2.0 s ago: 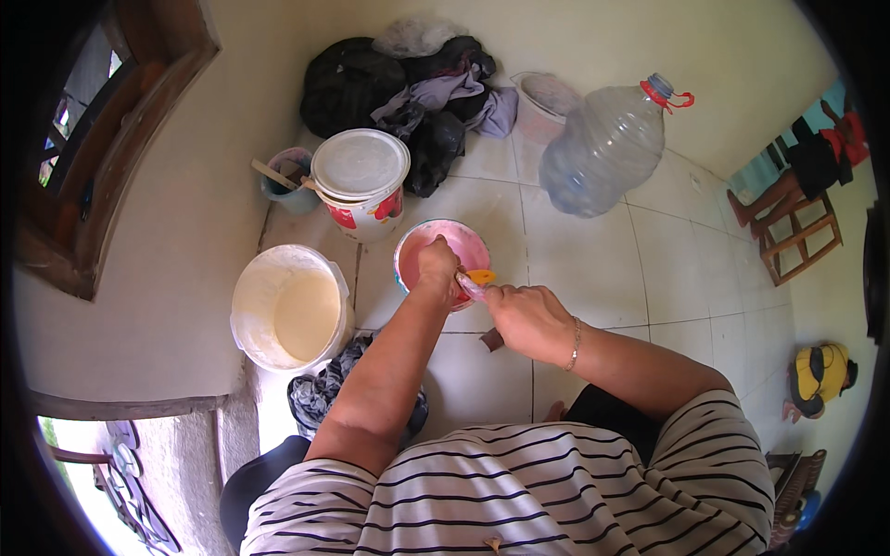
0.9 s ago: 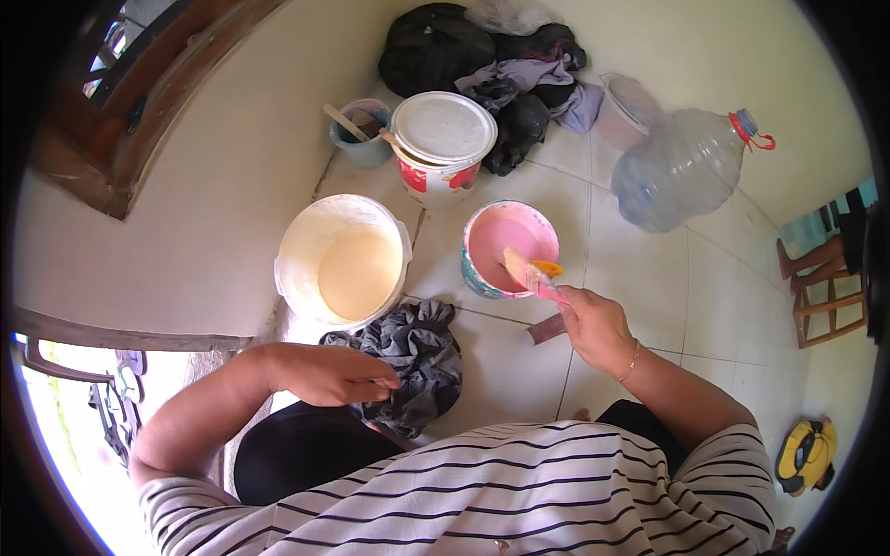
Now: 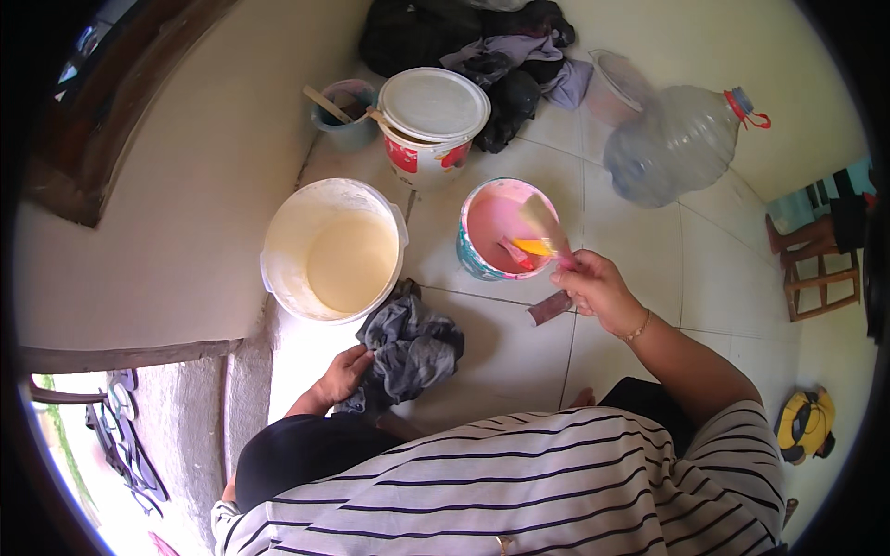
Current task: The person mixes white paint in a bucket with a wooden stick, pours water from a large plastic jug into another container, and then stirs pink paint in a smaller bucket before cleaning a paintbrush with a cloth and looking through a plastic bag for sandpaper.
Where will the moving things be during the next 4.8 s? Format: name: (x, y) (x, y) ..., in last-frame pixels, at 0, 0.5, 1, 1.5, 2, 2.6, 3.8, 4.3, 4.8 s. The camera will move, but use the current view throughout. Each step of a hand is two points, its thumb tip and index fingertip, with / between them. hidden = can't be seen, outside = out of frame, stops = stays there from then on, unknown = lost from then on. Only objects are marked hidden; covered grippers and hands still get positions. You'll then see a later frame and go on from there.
wide paintbrush with pink-red handle: (552, 234) (429, 325) (462, 324) (464, 278) (504, 228) (450, 304) (180, 274) (181, 277) (187, 271)
gray and black patterned cloth: (403, 350) (419, 366) (427, 380) (419, 380) (418, 380) (412, 377) stops
small teal bucket of pink paint: (506, 231) (506, 231) (506, 231) (512, 212) (521, 166) (519, 156) stops
small pink paintbrush: (516, 254) (516, 254) (516, 254) (516, 254) (516, 254) (516, 254) (521, 164) (556, 152) (540, 160)
left hand: (371, 357)/(369, 362) (402, 366)/(412, 349) (404, 382)/(405, 381) (395, 375)/(398, 365) (389, 370)/(392, 368) (357, 390)/(367, 366) (210, 282)/(254, 262) (205, 285)/(251, 270) (211, 279)/(258, 266)
right hand: (557, 278)/(556, 277) (421, 366)/(427, 356) (461, 338)/(460, 316) (472, 289)/(471, 258) (511, 243)/(507, 218) (456, 314)/(457, 300) (541, 158)/(542, 160) (583, 132)/(583, 127) (568, 156)/(569, 152)

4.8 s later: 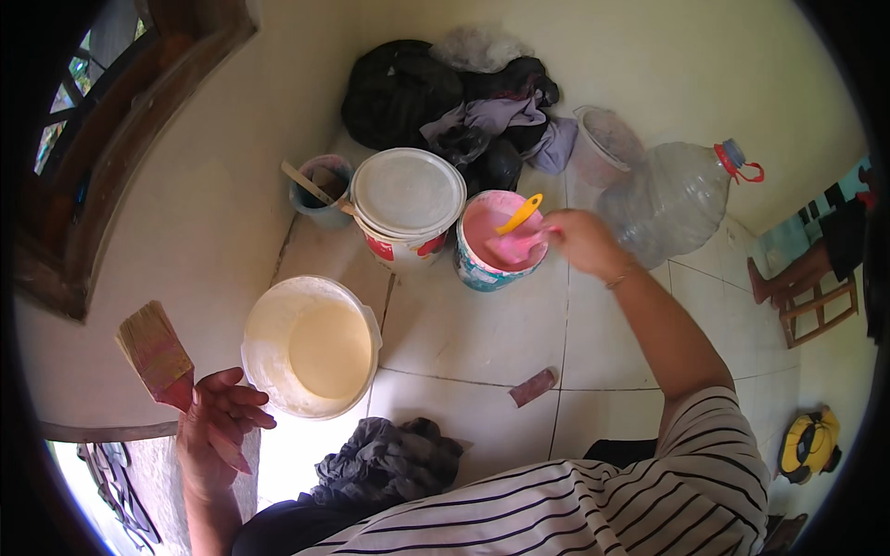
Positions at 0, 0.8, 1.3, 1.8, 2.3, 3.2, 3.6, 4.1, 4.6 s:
wide paintbrush with pink-red handle: (171, 378) (169, 379) (168, 380) (163, 391) (168, 391) (358, 397) (376, 479) (400, 437) (388, 434)
gray and black patterned cloth: (389, 461) (389, 461) (389, 461) (370, 466) (371, 459) (433, 408) (393, 425) (409, 433) (399, 432)
yellow-handled paintbrush: (519, 215) (532, 196) (518, 209) stops
left hand: (193, 389)/(236, 375) (193, 390)/(233, 378) (194, 393)/(234, 376) (192, 400)/(227, 383) (195, 400)/(231, 384) (382, 426)/(401, 435) (418, 475)/(415, 481) (423, 467)/(412, 484) (416, 460)/(408, 478)
right hand: (550, 239)/(552, 234) (556, 182)/(560, 177) (537, 185)/(546, 162) (430, 458)/(405, 437) (425, 443)/(430, 437) (488, 364)/(459, 338) (396, 438)/(401, 403) (402, 370)/(392, 380) (406, 367)/(404, 379)

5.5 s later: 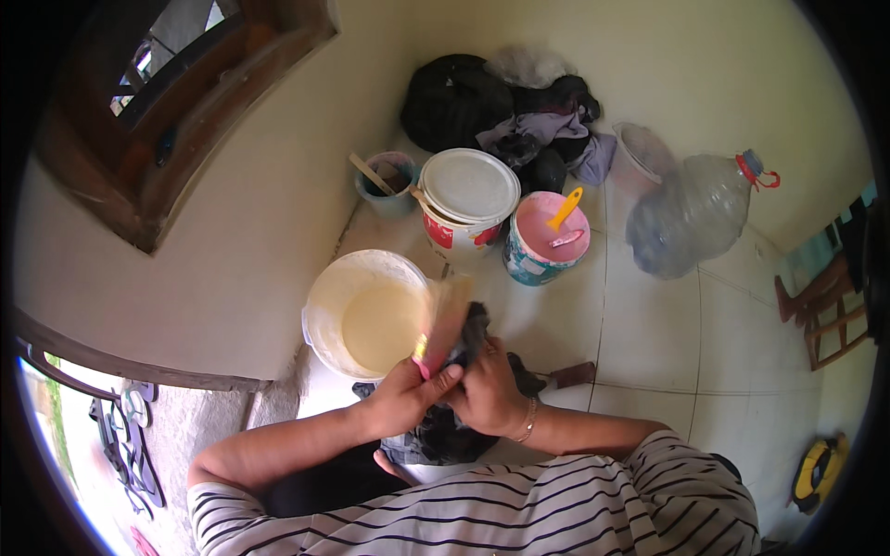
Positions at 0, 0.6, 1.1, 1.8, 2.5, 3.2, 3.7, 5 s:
wide paintbrush with pink-red handle: (437, 345) (445, 366) (433, 357) (453, 357) (417, 333) (448, 373) (411, 332) (287, 300)
gray and black patterned cloth: (456, 417) (466, 391) (519, 337) (476, 378) (477, 367) (476, 414) (454, 422) (441, 388)
left hand: (452, 361)/(461, 368) (462, 398)/(456, 414) (419, 387)/(435, 378) (454, 395)/(435, 387) (434, 371)/(447, 363) (442, 397)/(458, 402) (401, 355)/(421, 385) (304, 324)/(335, 314)
right hand: (456, 374)/(453, 348) (458, 294)/(457, 295) (617, 248)/(587, 229) (476, 279)/(461, 300) (513, 295)/(486, 295) (467, 331)/(463, 315) (420, 371)/(422, 338) (458, 424)/(467, 374)

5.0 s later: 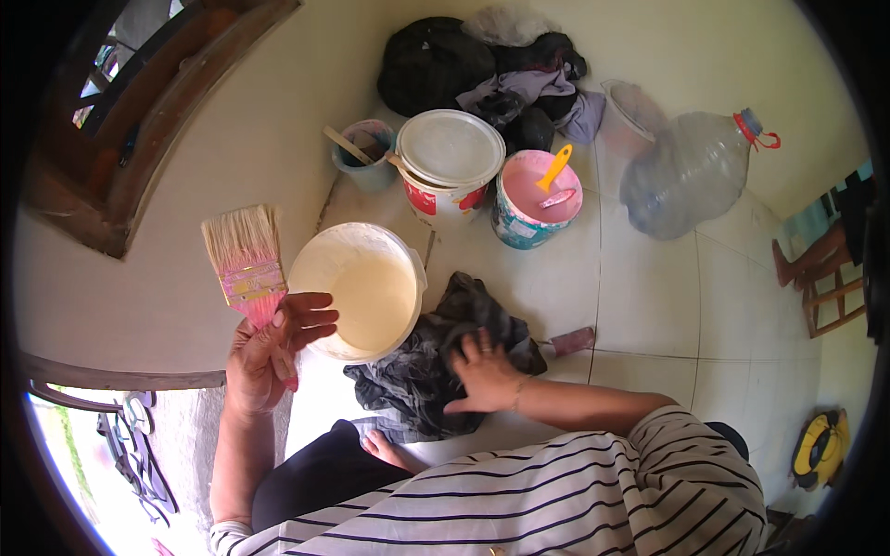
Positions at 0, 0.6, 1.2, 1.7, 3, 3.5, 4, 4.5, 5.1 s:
wide paintbrush with pink-red handle: (257, 289) (235, 294) (285, 294) (304, 297) (300, 279) (269, 285) (266, 290) (267, 360) (302, 320)
gray and black patterned cloth: (434, 364) (424, 388) stops
small curled piece of sandpaper: (573, 341) (562, 340) (462, 312) (255, 308) (374, 256) (333, 272) (328, 236) (351, 345) (467, 273)
black plastic bag: (523, 126) (523, 126) (523, 126) (523, 126) (523, 126) (523, 126) (523, 126) (506, 128) (624, 29)
left hand: (276, 313)/(310, 297) (254, 312)/(280, 308) (326, 327)/(330, 331) (351, 330)/(353, 319) (346, 312)/(346, 289) (343, 320)/(314, 314) (323, 350)/(315, 305) (336, 419)/(305, 381) (359, 394)/(342, 366)
right hand: (456, 400)/(461, 347) (569, 344)/(562, 336) (474, 348)/(471, 343) (355, 356)/(368, 348) (407, 314)/(411, 308) (415, 336)/(407, 314) (559, 68)/(565, 72) (509, 124)/(506, 124) outside

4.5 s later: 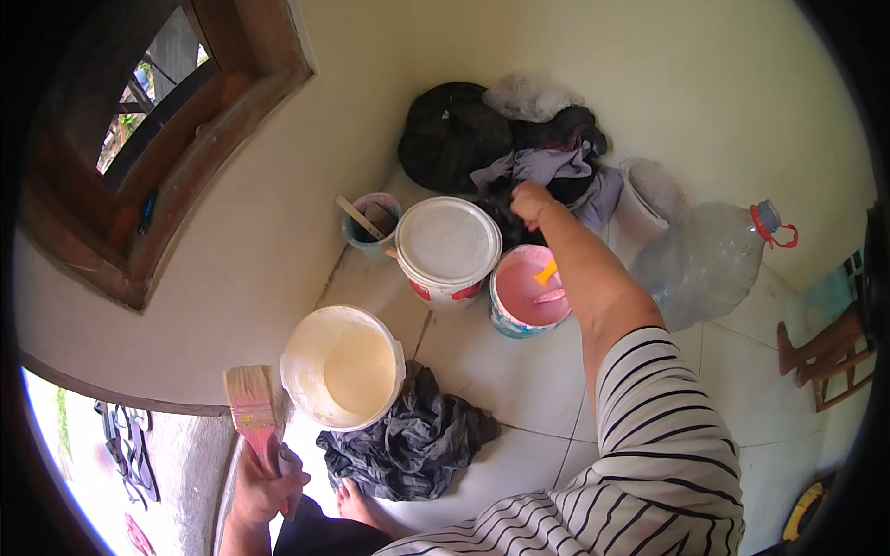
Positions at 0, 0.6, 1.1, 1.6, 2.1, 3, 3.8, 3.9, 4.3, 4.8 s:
wide paintbrush with pink-red handle: (256, 421) (285, 402) (462, 338) (483, 368) (550, 410) (489, 362) (477, 360) (470, 357) (475, 361) (466, 354)
small curled piece of sandpaper: (289, 470) (305, 448) (467, 395) (464, 445) (495, 479) (454, 451) (452, 453) (450, 448) (454, 453) (454, 440)
black plastic bag: (512, 215) (633, 125) (655, 410) (540, 448) (565, 463) (542, 452) (545, 453) (543, 452) (555, 463) (546, 471)
large reddish sandpaper sheet: hidden hidden hidden hidden hidden hidden hidden (544, 419) (556, 410) (578, 395)
left hand: (305, 478)/(285, 443) (323, 466)/(313, 442) (489, 428)/(490, 401) (493, 430)/(500, 402) (534, 474)/(543, 452) (495, 434)/(494, 408) (494, 431)/(491, 403) (490, 425)/(486, 398) (498, 425)/(493, 404) (494, 409)/(485, 389)
right hand: (516, 210)/(514, 209) (698, 59)/(677, 55) (723, 282)/(688, 292) (501, 384)/(492, 390) (517, 423)/(513, 422) (508, 396)/(505, 394) (533, 409)/(536, 405) (545, 411)/(546, 399) (578, 399)/(573, 385) (611, 362)/(605, 346)

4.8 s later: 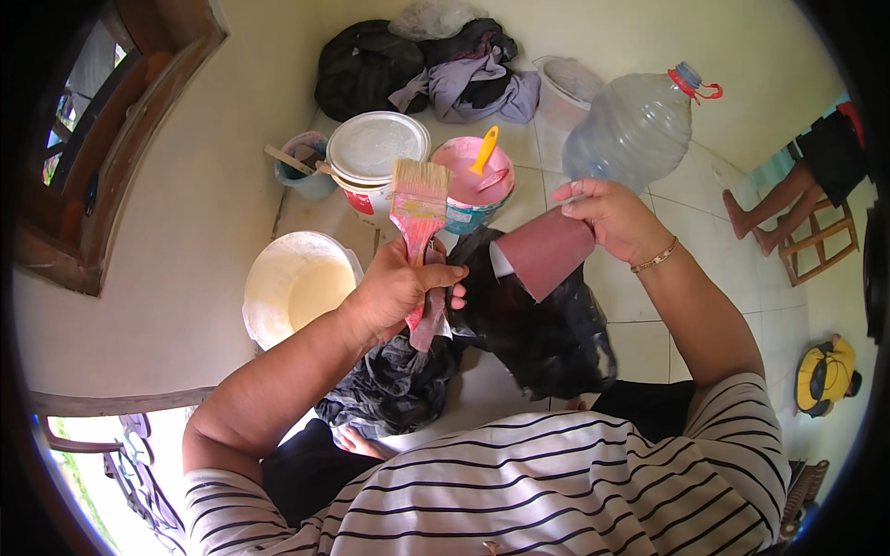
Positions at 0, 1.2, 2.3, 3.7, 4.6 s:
wide paintbrush with pink-red handle: (417, 221) (461, 243) (412, 249) (439, 240) (435, 255)
small curled piece of sandpaper: (430, 318) (456, 340) (427, 339) (441, 334) (430, 350)
black plastic bag: (535, 322) (519, 289) (499, 269) (524, 270) (527, 295)
large reddish sandpaper sheet: (544, 252) (519, 285) hidden hidden hidden
left hand: (460, 271)/(446, 255) (489, 306)/(483, 280) (455, 301)/(445, 281) (472, 321)/(469, 289) (464, 328)/(458, 301)
right hand: (566, 209)/(556, 199) (513, 278)/(510, 288) (479, 278)/(477, 272) (435, 302)/(434, 299) (458, 324)/(457, 319)

